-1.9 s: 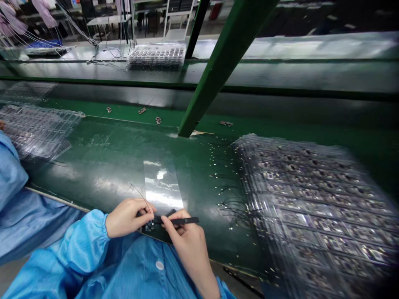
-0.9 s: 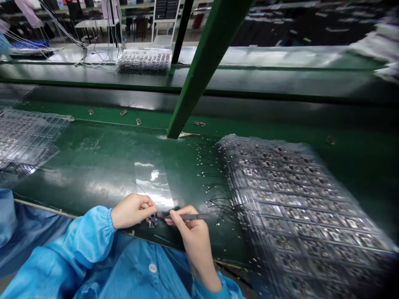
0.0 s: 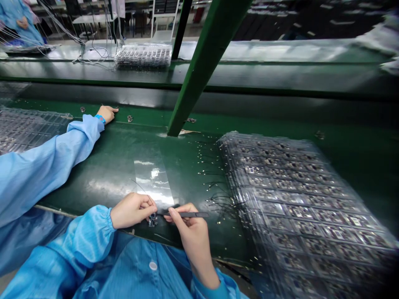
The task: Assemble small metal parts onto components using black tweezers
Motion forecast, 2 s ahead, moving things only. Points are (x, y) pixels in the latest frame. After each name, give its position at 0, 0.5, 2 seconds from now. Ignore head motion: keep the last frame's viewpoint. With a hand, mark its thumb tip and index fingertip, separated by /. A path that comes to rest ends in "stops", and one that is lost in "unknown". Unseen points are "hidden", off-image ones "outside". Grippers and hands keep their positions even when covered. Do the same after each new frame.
right hand: (170, 208)/(173, 214) (170, 208)/(173, 215) (166, 210)/(169, 204)

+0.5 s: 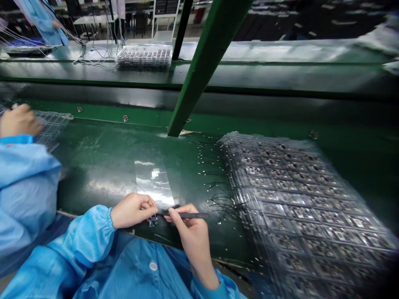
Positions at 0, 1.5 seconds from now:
right hand: (170, 208)/(173, 215) (166, 210)/(169, 205)

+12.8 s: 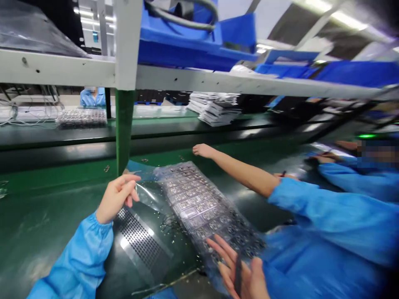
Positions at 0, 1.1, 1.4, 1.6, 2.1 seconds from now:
black tweezers: (238, 274) (271, 238) (278, 245) (292, 261) (286, 261)
clear plastic film sheet: (147, 186) (245, 202) (244, 199) (260, 204) (257, 205)
left hand: (135, 182)/(138, 180) (156, 200)/(154, 196) (140, 187)/(148, 184) (160, 194)/(165, 191) (168, 208)/(176, 207)
right hand: (252, 254)/(219, 239) (257, 220)/(256, 218) (265, 228)/(264, 226) (282, 240)/(282, 237) (285, 242)/(283, 238)

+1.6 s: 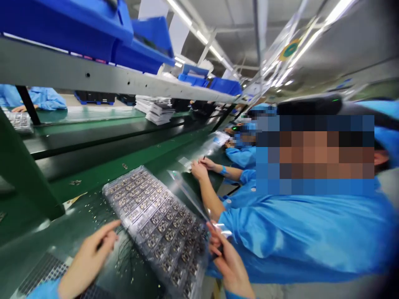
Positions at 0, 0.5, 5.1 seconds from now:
left hand: (103, 233)/(112, 221) (118, 241)/(128, 234) unknown

